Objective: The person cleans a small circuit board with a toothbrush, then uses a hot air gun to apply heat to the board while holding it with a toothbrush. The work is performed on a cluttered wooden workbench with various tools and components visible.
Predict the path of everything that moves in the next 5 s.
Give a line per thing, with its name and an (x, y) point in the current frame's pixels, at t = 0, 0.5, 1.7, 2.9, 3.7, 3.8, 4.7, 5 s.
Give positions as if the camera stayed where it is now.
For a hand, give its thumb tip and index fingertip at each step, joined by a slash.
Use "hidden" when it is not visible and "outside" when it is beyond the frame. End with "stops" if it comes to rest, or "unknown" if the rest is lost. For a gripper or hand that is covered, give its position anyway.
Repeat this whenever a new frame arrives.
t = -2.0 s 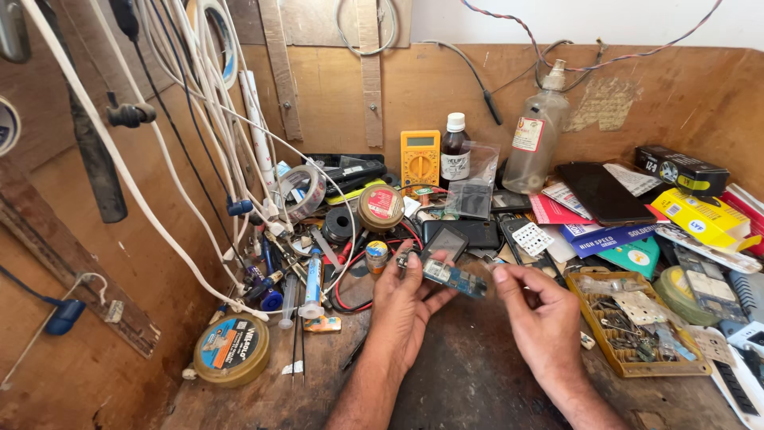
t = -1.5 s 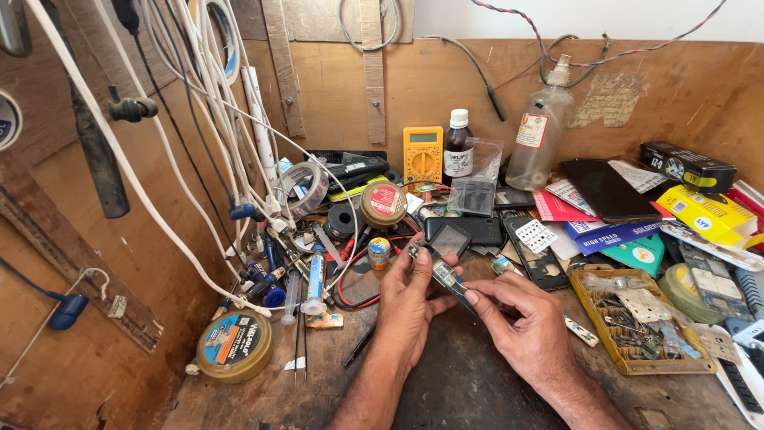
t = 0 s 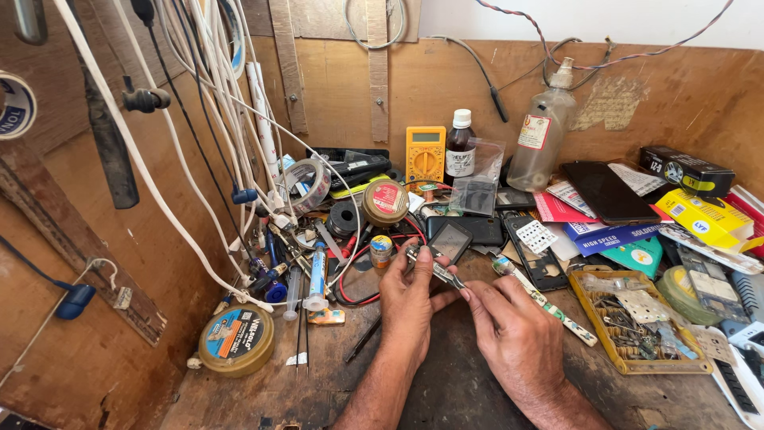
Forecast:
metal tweezers: (461, 285) (470, 287) (485, 277) hidden (469, 282) stops
left hand: (425, 251)/(421, 239) (426, 251)/(422, 235) (441, 256)/(431, 231) (438, 252)/(427, 233) (438, 252)/(427, 234) (438, 252)/(426, 234) (442, 257)/(420, 229) (451, 263)/(447, 249)
right hand: (467, 298)/(469, 286) (471, 292)/(474, 281) (468, 279)/(469, 269) (478, 288)/(483, 276) (472, 292)/(475, 277) stops

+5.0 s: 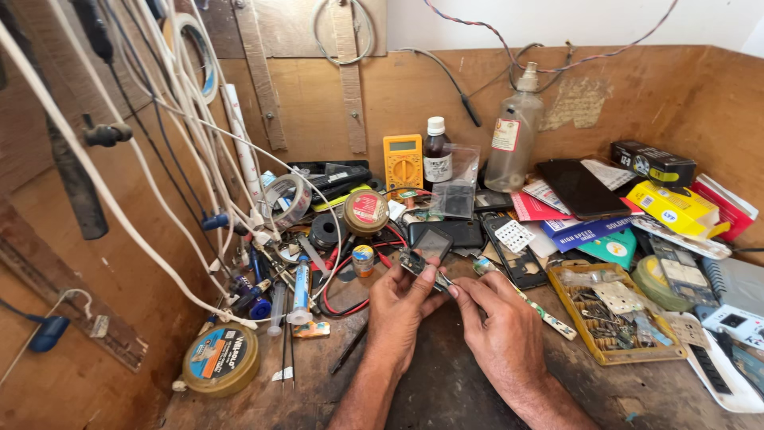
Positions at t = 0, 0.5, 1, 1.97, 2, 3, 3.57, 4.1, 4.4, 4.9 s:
metal tweezers: (451, 283) (460, 283) (463, 282) (474, 291) (473, 291) (467, 289) (470, 297) (451, 281) stops

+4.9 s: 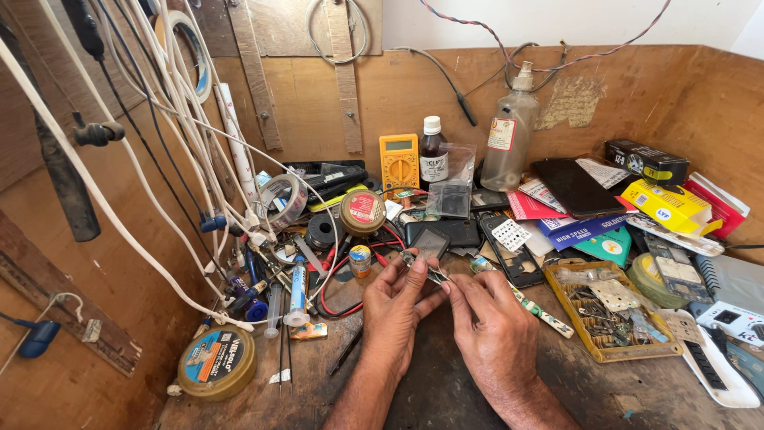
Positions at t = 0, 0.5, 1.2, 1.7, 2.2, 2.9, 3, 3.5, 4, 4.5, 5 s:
small blue circuit board: (432, 272) (432, 274) (435, 277) (435, 278) (434, 280) (437, 283) (437, 283) (434, 280) (437, 289) (438, 293) (438, 299)
metal tweezers: (448, 281) (463, 293) (474, 296) (476, 293) (473, 292) (474, 285) (474, 285) (482, 289) (481, 294) (475, 294) (474, 295)
left hand: (418, 262)/(420, 251) (417, 261)/(419, 249) (410, 261)/(417, 245) (410, 264)/(422, 249) (409, 264)/(421, 252) (409, 264)/(421, 254) (409, 264)/(421, 254) (399, 261)/(417, 253) stops
right hand: (448, 288)/(456, 278) (448, 291)/(454, 280) (458, 292)/(463, 283) (460, 292)/(465, 282) (459, 290)/(466, 282) (463, 285)/(470, 281) (461, 287)/(469, 284) (470, 292)/(476, 285) (472, 298)/(476, 287) (466, 297)/(471, 286) (461, 296)/(467, 283)

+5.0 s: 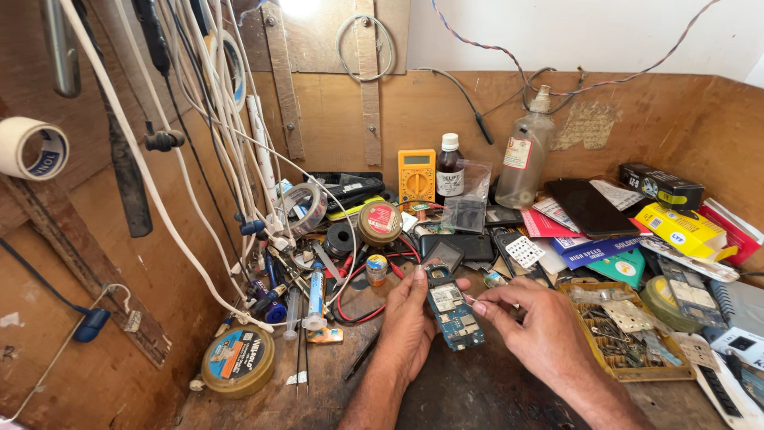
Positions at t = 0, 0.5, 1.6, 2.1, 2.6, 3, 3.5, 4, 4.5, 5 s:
small blue circuit board: (451, 309) (434, 308) (433, 312) (431, 309) (431, 310) (432, 309) (432, 309) (432, 309) (447, 290) (455, 290)
metal tweezers: (487, 307) (476, 307) (471, 313) (474, 316) (472, 315) (475, 312) (474, 308) (476, 305) (489, 299) (483, 295)
left hand: (416, 268)/(439, 261) (407, 272)/(438, 276) (409, 275)/(439, 273) (408, 274)/(438, 272) (410, 276)/(438, 272) (412, 275)/(438, 278) (414, 275)/(442, 273) (412, 275)/(441, 272) (418, 266)/(438, 262) (436, 274)/(439, 257)
right hand: (475, 307)/(480, 296) (475, 312)/(477, 302) (460, 314)/(468, 304) (461, 317)/(466, 308) (464, 315)/(467, 306) (464, 313)/(467, 303) (464, 311)/(467, 299) (468, 310)/(469, 299) (456, 312)/(482, 288) (458, 310)/(477, 299)

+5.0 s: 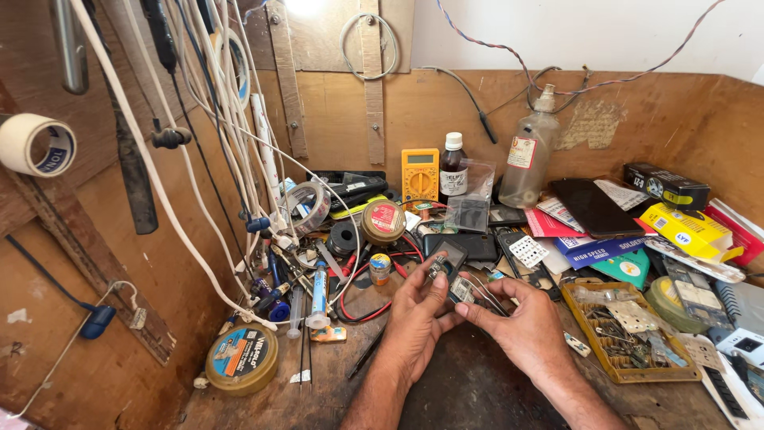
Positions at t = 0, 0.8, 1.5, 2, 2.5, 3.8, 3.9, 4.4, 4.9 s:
small blue circuit board: (460, 290) (469, 307) (461, 307) (459, 310) (457, 303) (453, 305) (454, 306) (454, 304) (453, 296)
metal tweezers: (488, 295) (483, 273) (469, 266) (466, 268) (468, 286) (484, 281) (484, 281) (486, 280) (481, 275)
left hand: (441, 274)/(444, 256) (431, 268)/(454, 270) (423, 267)/(453, 273) (421, 268)/(449, 272) (419, 266)/(448, 268) (416, 269)/(448, 268) (416, 269)/(448, 267) (416, 269)/(450, 271) (417, 269)/(450, 275)
right hand: (463, 310)/(481, 299) (461, 295)/(477, 295) (449, 286)/(463, 284) (449, 293)/(465, 289) (454, 301)/(462, 284) (464, 289)/(466, 279) (464, 289)/(466, 278) (463, 286)/(463, 278) (459, 279)/(463, 282)

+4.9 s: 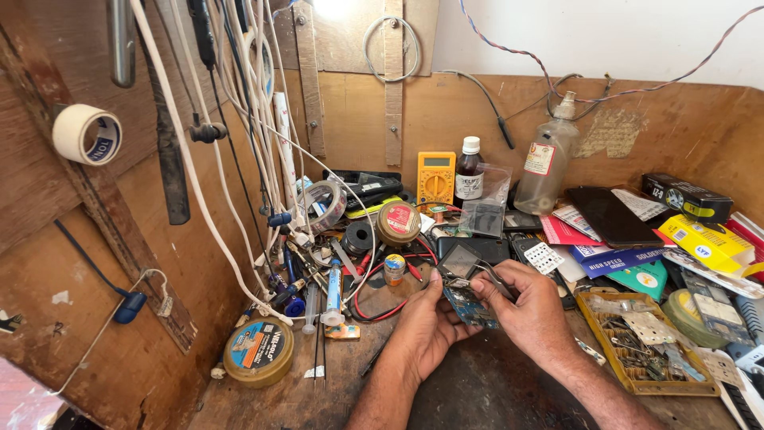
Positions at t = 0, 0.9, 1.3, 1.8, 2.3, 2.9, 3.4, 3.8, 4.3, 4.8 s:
small blue circuit board: (467, 301) (471, 313) (471, 312) (461, 293) (473, 302) (473, 319) (473, 314) (468, 311) stops
metal tweezers: (497, 281) (500, 295) (503, 298) (526, 305) (523, 317) (508, 319) (504, 312) (496, 305) (564, 288) hidden
left hand: (432, 272)/(465, 280) (436, 274)/(462, 277) (437, 273)/(464, 277) (432, 273)/(445, 260) (434, 273)/(428, 252) (465, 340)/(465, 270) (466, 331)/(462, 263) (465, 330)/(457, 263) (462, 327)/(452, 263) (462, 326)/(449, 266)
right hand: (475, 284)/(478, 287) (481, 299)/(481, 286) (483, 303)/(480, 287) (490, 309)/(498, 289) (479, 335)/(499, 306) (482, 340)/(490, 297) (480, 337)/(487, 294) (479, 333)/(481, 289) (564, 304)/(574, 297) (542, 321)/(563, 318)

